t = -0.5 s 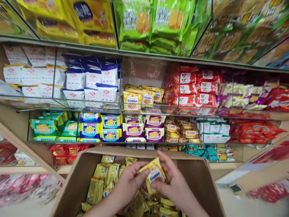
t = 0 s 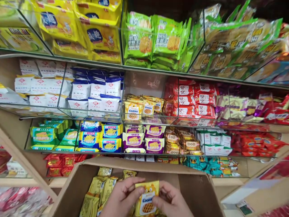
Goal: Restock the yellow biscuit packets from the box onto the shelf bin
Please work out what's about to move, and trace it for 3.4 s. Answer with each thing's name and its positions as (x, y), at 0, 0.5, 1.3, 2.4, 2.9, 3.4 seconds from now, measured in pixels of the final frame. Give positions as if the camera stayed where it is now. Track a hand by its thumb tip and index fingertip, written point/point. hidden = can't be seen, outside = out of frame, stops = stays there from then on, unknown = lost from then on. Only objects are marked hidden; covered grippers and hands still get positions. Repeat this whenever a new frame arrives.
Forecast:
yellow Cookies packet: (147, 199) (154, 102) (147, 111) (149, 110) stops
yellow Cookies packet: hidden hidden hidden hidden (151, 176) (149, 186)
left hand: (143, 185)/(146, 177) (100, 151)/(103, 146) (100, 155)/(103, 150) (100, 154)/(103, 149) (134, 180)/(136, 162) (146, 179)/(146, 191)
right hand: (155, 196)/(152, 190) (158, 103)/(161, 95) (147, 117)/(148, 103) (148, 163)/(147, 157) (160, 184)/(152, 180) (155, 193)/(150, 184)

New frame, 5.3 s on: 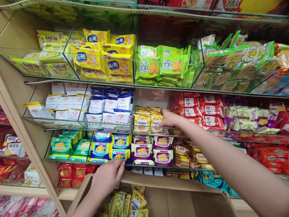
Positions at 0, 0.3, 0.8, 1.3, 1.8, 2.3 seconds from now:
yellow Cookies packet: hidden hidden hidden (170, 214) (167, 200) (184, 119)
left hand: (123, 163)/(124, 165) (123, 164)/(124, 165) (124, 165)/(123, 167) (126, 178)/(133, 171) (164, 189)/(166, 188) (131, 159)/(133, 154)
right hand: (156, 127)/(160, 111) (163, 149)/(160, 147) unknown

